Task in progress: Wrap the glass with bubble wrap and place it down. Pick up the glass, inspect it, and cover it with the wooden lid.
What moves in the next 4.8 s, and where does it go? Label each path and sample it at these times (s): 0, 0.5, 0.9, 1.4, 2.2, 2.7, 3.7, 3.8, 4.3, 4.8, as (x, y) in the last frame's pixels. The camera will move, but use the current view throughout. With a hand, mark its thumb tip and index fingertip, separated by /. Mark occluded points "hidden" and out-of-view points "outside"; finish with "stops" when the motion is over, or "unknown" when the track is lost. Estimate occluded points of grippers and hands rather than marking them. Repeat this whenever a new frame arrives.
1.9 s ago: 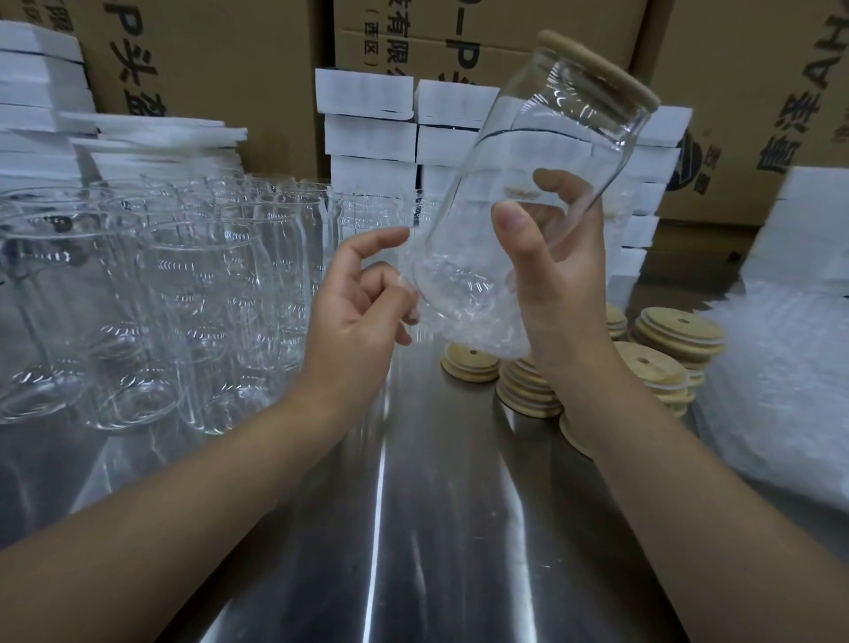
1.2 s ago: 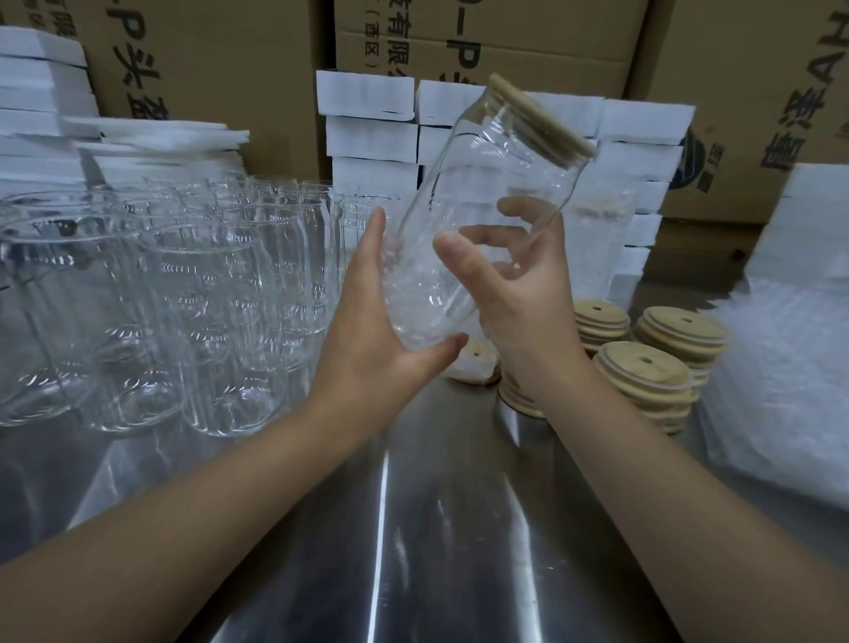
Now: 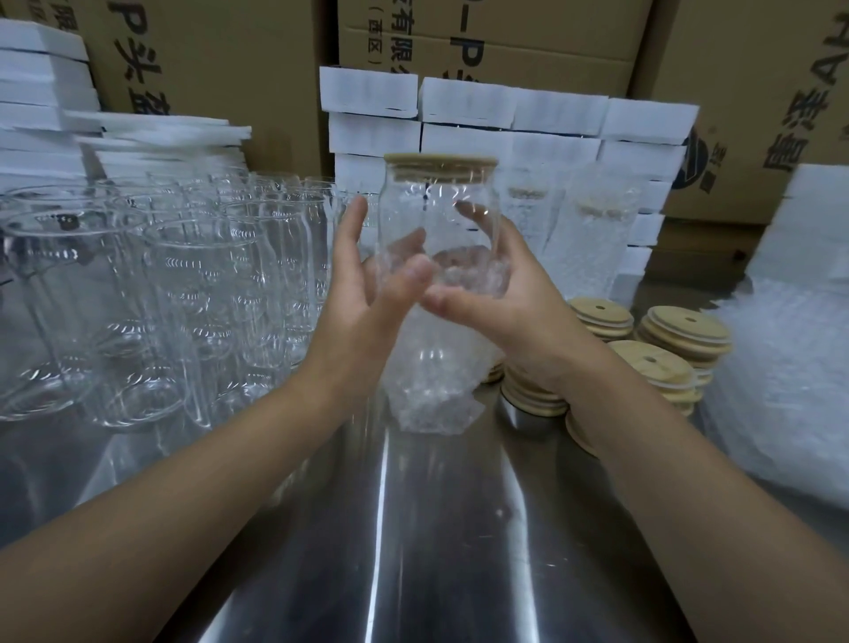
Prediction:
glass jar with wooden lid: (439, 259) (462, 238) (443, 299) (453, 318) (431, 286) (510, 163) (521, 243) (518, 244) (503, 230) (503, 230)
bubble wrap bag: (438, 347) (445, 298) (433, 296) (439, 304) (406, 252) (507, 156) (519, 234) (517, 233) (504, 224) (504, 224)
left hand: (448, 268)/(368, 193) (481, 329)/(405, 227) (451, 291)/(376, 218) (450, 265)/(382, 214) (472, 339)/(458, 287) (484, 389)/(478, 332) (484, 400)/(493, 388) (483, 400)/(491, 388) (478, 396)/(487, 389) (471, 389)/(480, 382)
right hand: (414, 307)/(452, 211) (456, 231)/(479, 184) (468, 248)/(469, 181) (436, 272)/(470, 205) (374, 303)/(444, 162) (479, 139)/(566, 85) (532, 230)/(508, 191) (530, 235)/(508, 196) (512, 158)/(512, 151) (379, 252)/(393, 236)

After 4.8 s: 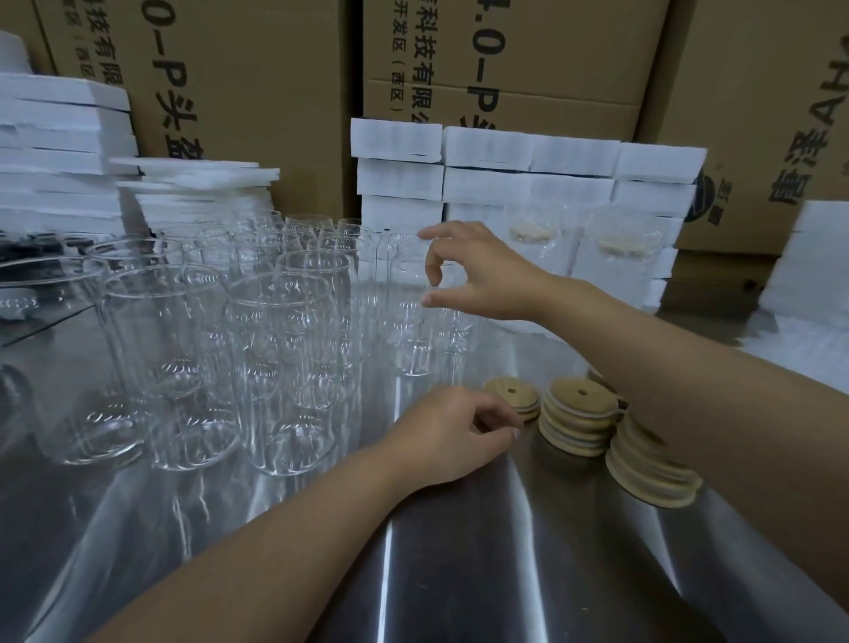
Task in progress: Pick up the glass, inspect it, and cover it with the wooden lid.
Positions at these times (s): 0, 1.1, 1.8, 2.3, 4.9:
clear drinking glass: (417, 305) (459, 336) (464, 339) (470, 341) (479, 354)
left hand: (512, 429)/(520, 422) (471, 396)/(418, 319) (484, 403)/(458, 336) (514, 413)/(457, 314) (497, 413)/(457, 322)
right hand: (420, 297)/(433, 281) (458, 372)/(482, 368) (464, 354)/(489, 284) (514, 316)/(480, 282) (440, 362)/(467, 308)

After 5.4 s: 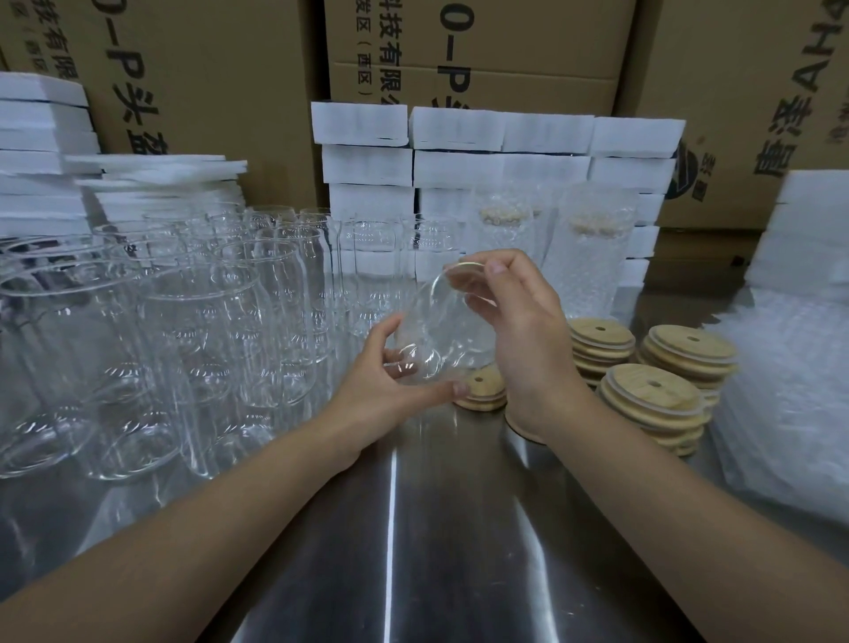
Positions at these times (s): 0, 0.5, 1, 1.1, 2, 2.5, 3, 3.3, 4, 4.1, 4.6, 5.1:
clear drinking glass: (448, 325) (434, 321) (403, 329) (403, 336) (443, 334) (438, 338) (435, 314) (455, 303) (511, 292) (513, 293) (517, 288) (506, 291)
left hand: (466, 394)/(416, 309) (415, 314)/(442, 318) (365, 299)/(436, 347) (362, 302)/(441, 346) (395, 310)/(458, 347) (399, 311)/(466, 361) (418, 296)/(446, 290) (476, 387)/(422, 267) (472, 365)/(442, 290) (464, 359)/(445, 297) (447, 325)/(458, 327) (499, 379)/(452, 319)
right hand: (485, 267)/(460, 273) (436, 287)/(463, 223) (353, 366)/(399, 276) (357, 379)/(394, 276) (400, 314)/(446, 278) (435, 292)/(433, 273) (431, 292)/(435, 255) (422, 299)/(500, 241) (505, 256)/(555, 270) (514, 256)/(557, 269) (560, 256)/(531, 259) (531, 253)/(517, 263)

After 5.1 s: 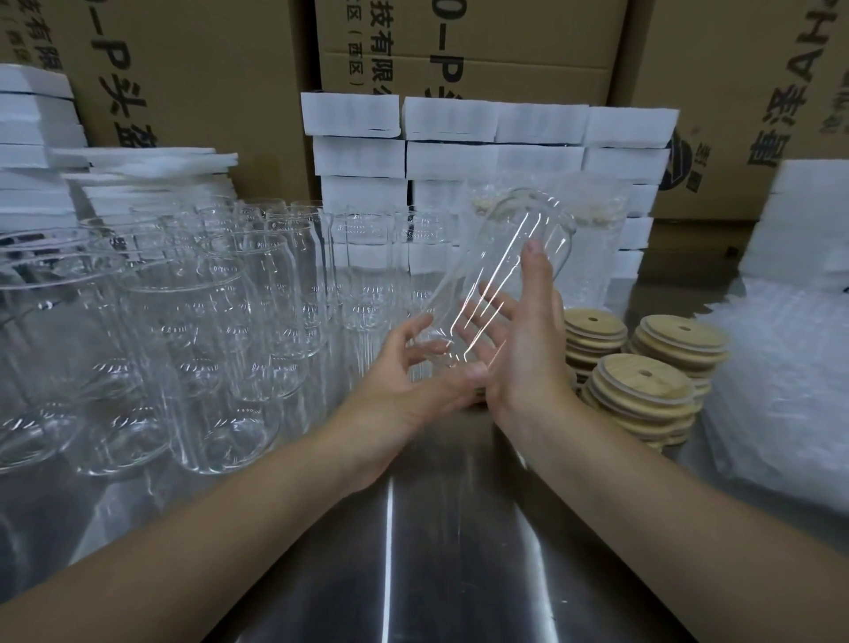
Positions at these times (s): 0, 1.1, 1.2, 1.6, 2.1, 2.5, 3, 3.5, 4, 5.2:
clear drinking glass: (497, 281) (471, 297) (470, 297) (463, 301) (387, 309) (382, 307) (375, 306) (373, 306) (395, 317) (431, 328)
round wooden lid: (463, 376) (463, 376) (463, 376) (463, 376) (463, 376) (447, 380) (427, 397) (451, 350) (501, 254) (465, 261)
left hand: (489, 369)/(444, 311) (395, 302)/(476, 403) (391, 301)/(469, 405) (433, 326)/(432, 316) (434, 348)/(363, 268) (427, 341)/(348, 264) (419, 334)/(339, 265) (417, 335)/(335, 266) (431, 356)/(360, 272) (450, 395)/(406, 286)
right hand: (522, 243)/(509, 253) (501, 247)/(485, 253) (504, 242)/(489, 256) (464, 244)/(490, 251) (462, 314)/(442, 282) (438, 386)/(452, 366) (404, 397)/(415, 379) (402, 388)/(420, 328) (462, 268)/(508, 232) (463, 262)/(457, 230)

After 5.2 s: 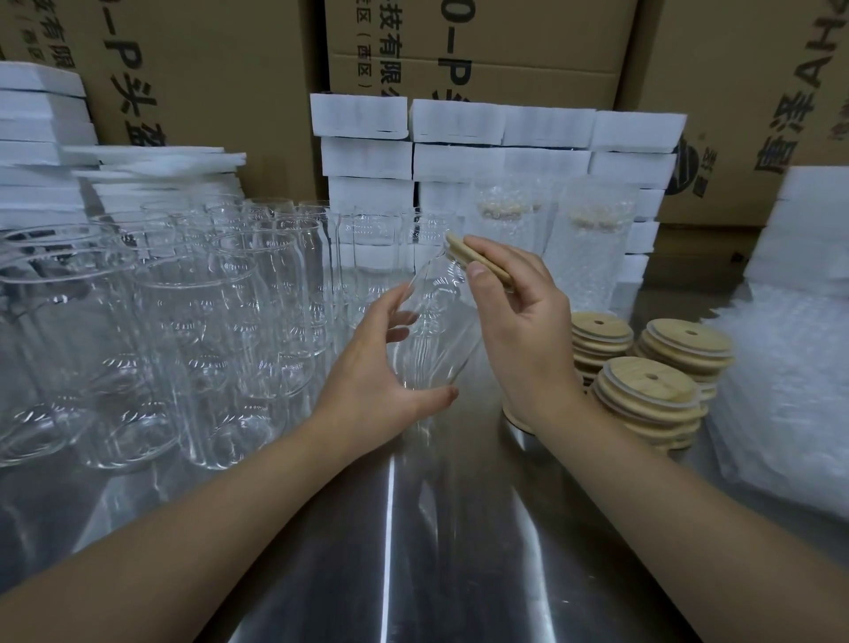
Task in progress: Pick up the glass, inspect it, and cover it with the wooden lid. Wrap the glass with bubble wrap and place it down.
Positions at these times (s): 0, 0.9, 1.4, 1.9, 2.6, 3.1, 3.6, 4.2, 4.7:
clear drinking glass: (438, 329) (420, 329) (434, 329) (426, 338) (399, 288) (388, 271) (388, 285) (407, 291) (433, 306)
round wooden lid: (479, 261) (451, 246) (462, 254) (447, 245) (396, 184) (376, 168) (380, 170) (411, 191) (455, 224)
bubble wrap bag: hidden hidden (812, 393) (841, 388) (586, 321) (450, 429) (453, 399) (453, 383) (445, 385)
left hand: (456, 395)/(413, 286) (461, 372)/(395, 290) (463, 375)/(406, 287) (463, 369)/(400, 288) (457, 329)/(364, 247) (441, 316)/(351, 234) (449, 324)/(361, 237) (458, 339)/(373, 247) (487, 365)/(407, 261)
right hand: (471, 263)/(466, 231) (451, 236)/(430, 235) (816, 265)/(789, 240) (819, 352)/(836, 351) (529, 271)/(534, 290) (412, 380)/(414, 374) (437, 398)/(452, 420) (466, 333)/(466, 322) (397, 335)/(446, 267)

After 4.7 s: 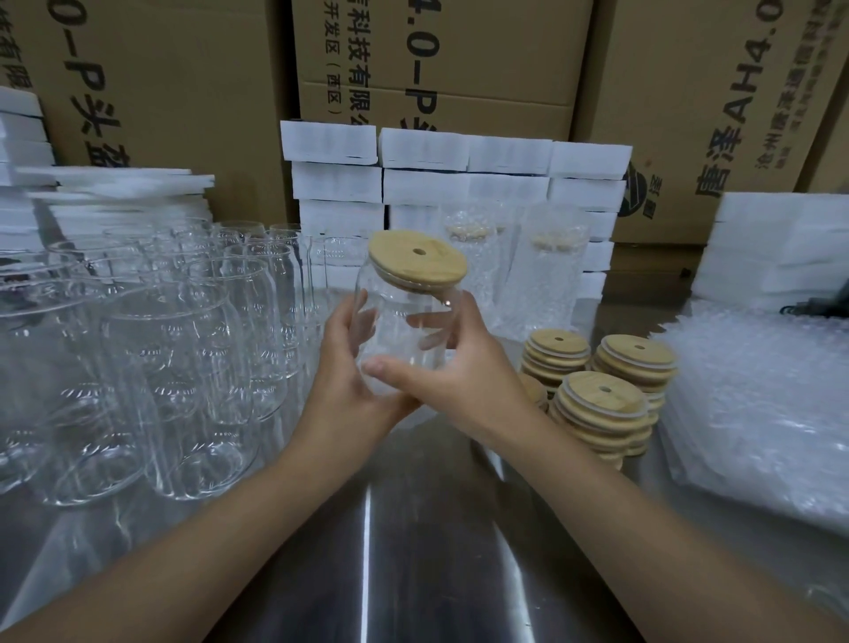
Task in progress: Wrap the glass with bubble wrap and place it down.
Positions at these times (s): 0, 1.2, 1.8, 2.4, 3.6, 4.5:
clear drinking glass: (402, 329) (460, 305) (469, 297) (450, 323) (459, 305) (426, 315)
round wooden lid: (418, 257) (517, 226) (531, 220) (494, 220) (514, 224) (433, 226)
bubble wrap bag: (414, 404) (418, 377) (426, 408) (424, 402) (429, 373) (432, 388)
left hand: (454, 384)/(377, 286) (380, 379)/(380, 332) (393, 383)/(398, 340) (391, 348)/(380, 376) (452, 425)/(391, 286) (447, 405)/(371, 271)
right hand: (367, 358)/(414, 291) (440, 284)/(473, 276) (456, 278)/(479, 268) (435, 295)/(456, 278) (443, 284)/(477, 268) (400, 324)/(427, 264)

